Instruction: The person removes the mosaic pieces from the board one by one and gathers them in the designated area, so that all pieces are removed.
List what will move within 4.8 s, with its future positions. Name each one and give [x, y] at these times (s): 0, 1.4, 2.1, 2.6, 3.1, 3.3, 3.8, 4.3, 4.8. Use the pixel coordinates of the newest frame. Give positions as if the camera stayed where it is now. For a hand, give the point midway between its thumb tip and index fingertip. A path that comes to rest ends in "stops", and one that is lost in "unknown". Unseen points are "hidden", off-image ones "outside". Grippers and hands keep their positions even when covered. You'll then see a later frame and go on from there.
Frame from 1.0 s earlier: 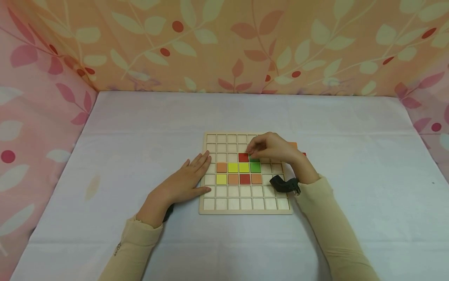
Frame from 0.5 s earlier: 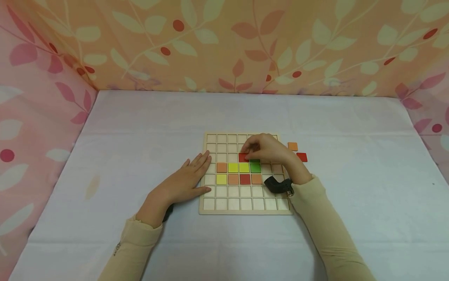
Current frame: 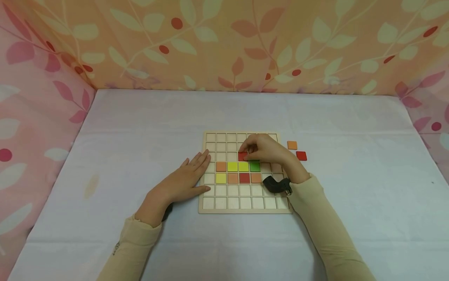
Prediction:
red square tile: [243, 157] [243, 156] [247, 157] [256, 156] [270, 154] [275, 154] [284, 152] [294, 150] [300, 151]
right hand: [241, 157] [242, 154] [246, 154] [256, 152] [270, 150] [275, 151] [284, 149] [294, 147] [301, 148]

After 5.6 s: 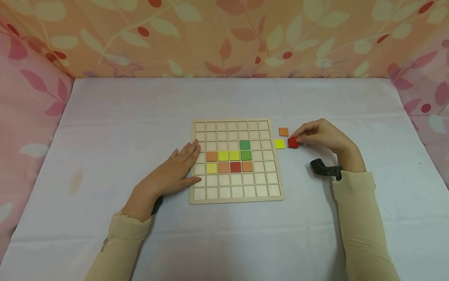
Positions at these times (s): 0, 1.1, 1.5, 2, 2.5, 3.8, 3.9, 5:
red square tile: [294, 141] [308, 142] stops
right hand: [295, 140] [309, 138] [309, 137] [310, 137] [312, 137] [312, 135] [311, 134] [276, 136]

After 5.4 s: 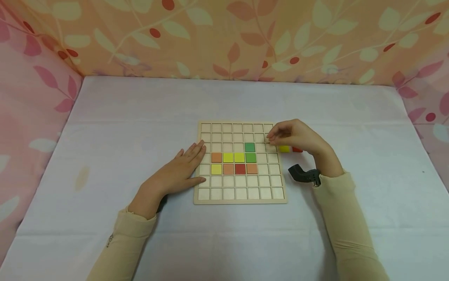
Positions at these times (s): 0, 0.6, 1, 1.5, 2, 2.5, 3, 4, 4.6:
green square tile: [250, 148] [250, 148] [250, 148] [250, 148] [250, 147] [250, 147] [252, 147] [265, 149] [274, 153]
right hand: [269, 142] [255, 143] [251, 145] [250, 147] [250, 147] [250, 146] [251, 145] [265, 148] [275, 150]

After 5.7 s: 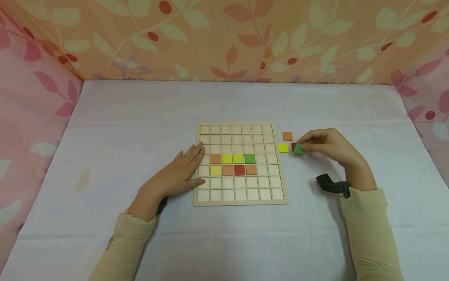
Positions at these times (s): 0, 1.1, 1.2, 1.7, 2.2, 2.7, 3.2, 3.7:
green square tile: [298, 148] [315, 145] [317, 145] [326, 144] stops
right hand: [300, 146] [316, 142] [318, 141] [327, 140] stops

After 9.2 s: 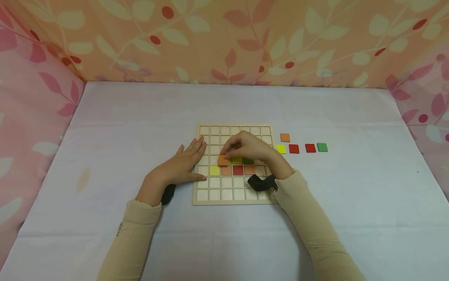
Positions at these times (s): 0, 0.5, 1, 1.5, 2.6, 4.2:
orange square tile: [223, 161] [234, 163] [245, 166] [258, 169] [283, 163] [283, 163]
right hand: [222, 156] [233, 160] [245, 163] [259, 166] [284, 160] [286, 159]

